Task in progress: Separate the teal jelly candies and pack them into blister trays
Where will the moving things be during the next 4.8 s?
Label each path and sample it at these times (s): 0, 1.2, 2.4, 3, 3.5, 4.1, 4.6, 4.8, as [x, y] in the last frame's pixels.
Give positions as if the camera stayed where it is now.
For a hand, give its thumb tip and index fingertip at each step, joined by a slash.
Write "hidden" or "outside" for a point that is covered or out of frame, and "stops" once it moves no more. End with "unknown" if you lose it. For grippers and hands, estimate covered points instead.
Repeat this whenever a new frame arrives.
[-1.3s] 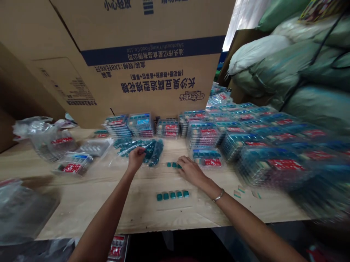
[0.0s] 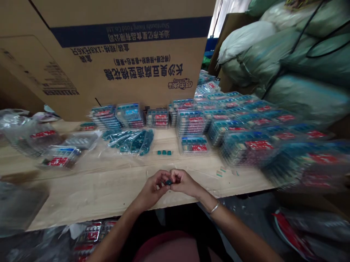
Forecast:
teal jelly candy: [168, 182] hidden [173, 153] stops
teal jelly candy: hidden hidden hidden [148, 163] [155, 167] [155, 157] [155, 150] [153, 153]
left hand: [171, 185]/[170, 177] [138, 144]/[141, 144] [134, 146]/[137, 145] [147, 165]/[148, 162] [157, 170]/[153, 169] [150, 166]/[153, 165] [151, 162]/[152, 162] [151, 153]/[152, 159]
right hand: [166, 186]/[174, 182] [175, 155]/[171, 154] [147, 144]/[143, 141] [148, 163]/[145, 163] [155, 168]/[156, 168] [155, 155]/[154, 157] [155, 151]/[156, 152] [154, 156]/[154, 156]

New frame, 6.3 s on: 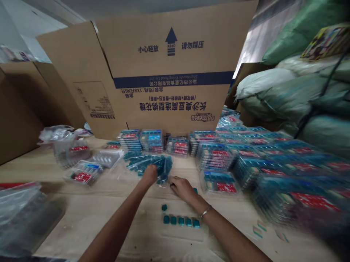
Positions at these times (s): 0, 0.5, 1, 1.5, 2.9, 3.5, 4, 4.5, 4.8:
clear blister tray with five teal candies: [181, 222] [181, 222] [181, 222] [183, 221] [180, 202] stops
teal jelly candy: hidden hidden hidden hidden hidden hidden [183, 224] [189, 232] [186, 237]
clump of teal jelly candies: hidden hidden hidden [150, 158] hidden hidden [157, 206] [154, 215] [154, 215]
left hand: [156, 172]/[159, 173] [159, 164]/[157, 161] [158, 161]/[161, 161] [154, 160]/[153, 157] unknown
right hand: [173, 186]/[170, 188] [174, 187]/[170, 187] [172, 185]/[170, 186] [189, 230]/[184, 212] unknown

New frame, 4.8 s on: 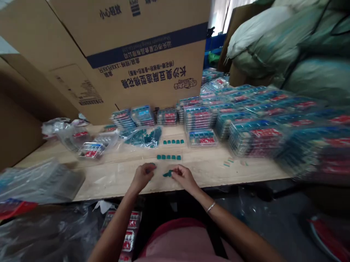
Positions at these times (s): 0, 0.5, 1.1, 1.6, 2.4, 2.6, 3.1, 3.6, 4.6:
teal jelly candy: [171, 172] [169, 177] [173, 179] [181, 185] [195, 171] [194, 170] stops
teal jelly candy: hidden hidden [148, 178] [148, 178] [148, 178] [149, 179] [149, 182] [167, 187] [200, 170]
left hand: [155, 172]/[157, 169] [169, 177]/[168, 175] [174, 182]/[172, 179] [183, 185]/[179, 186] [169, 180]/[173, 178] [146, 183]/[150, 180] [147, 185]/[149, 183] [168, 187]/[166, 185] [199, 190]/[199, 182]
right hand: [172, 174]/[172, 173] [169, 178]/[169, 176] [174, 183]/[174, 183] [182, 188]/[184, 187] [196, 171]/[194, 172] [180, 173]/[177, 176] [169, 175]/[162, 172] [167, 185]/[167, 184] [202, 172]/[201, 176]

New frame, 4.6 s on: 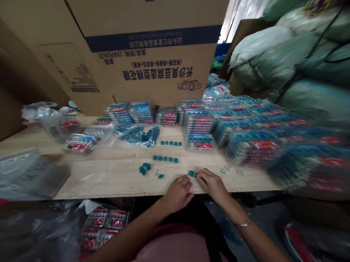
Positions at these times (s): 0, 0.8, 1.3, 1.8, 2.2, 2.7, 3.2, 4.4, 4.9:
teal jelly candy: hidden hidden hidden [170, 186] [173, 186] [175, 190] hidden [203, 175] [203, 176]
left hand: [194, 195]/[195, 187] [152, 171]/[154, 172] [149, 170]/[152, 171] [170, 185]/[166, 184] [176, 190]/[170, 186] [175, 191]/[172, 188] [179, 198]/[177, 192] [145, 162]/[149, 161] [145, 161]/[148, 160]
right hand: [199, 177]/[197, 181] [181, 180]/[178, 183] [167, 182]/[165, 185] [168, 187]/[170, 189] [173, 189]/[174, 189] [175, 190]/[176, 194] [182, 199]/[179, 201] [205, 180]/[203, 176] [199, 185]/[195, 186]

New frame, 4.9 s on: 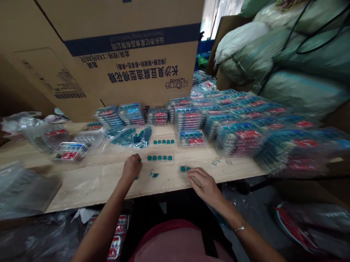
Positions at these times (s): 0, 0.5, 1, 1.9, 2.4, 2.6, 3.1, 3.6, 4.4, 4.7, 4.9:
teal jelly candy: [139, 160] [174, 184] [180, 188] [202, 173] stops
teal jelly candy: hidden [137, 176] [137, 176] [137, 176] [145, 179] [169, 190] [186, 191] [196, 184] [195, 186] [206, 178] [207, 171]
left hand: [138, 162]/[141, 161] [175, 186]/[174, 183] [180, 190]/[180, 188] [176, 186]/[179, 181] [147, 182]/[147, 180] [169, 193]/[166, 189] [184, 188]/[179, 190] [198, 183]/[196, 188] [195, 185]/[191, 189] [197, 182]/[197, 186] [194, 184]/[196, 182]
right hand: [191, 179]/[187, 180] [175, 186]/[175, 182] [181, 190]/[183, 190] [203, 174]/[202, 174] [192, 182]/[189, 182] [173, 193]/[168, 191] [184, 194]/[184, 192] [198, 188]/[195, 184] [194, 191]/[196, 189] [204, 181]/[200, 177] [208, 173]/[204, 169]

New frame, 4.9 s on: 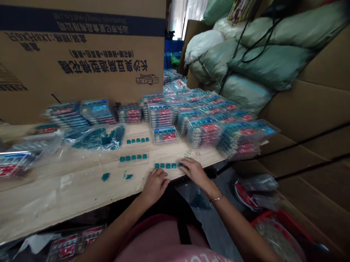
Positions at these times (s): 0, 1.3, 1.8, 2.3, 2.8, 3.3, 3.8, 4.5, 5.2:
teal jelly candy scrap: [129, 176] [129, 176] [129, 176] [129, 176] [129, 176] [130, 176] [131, 176] [133, 174] [121, 181]
teal jelly candy: [180, 165] [168, 180] [177, 181] [180, 167] stops
right hand: [181, 167]/[177, 164] [170, 185]/[164, 173] [177, 180]/[179, 180] [180, 170]/[180, 170] [138, 179]/[130, 178] [125, 180]/[123, 180] [129, 180]/[131, 174] [135, 175]/[130, 173] [121, 182]/[120, 182]

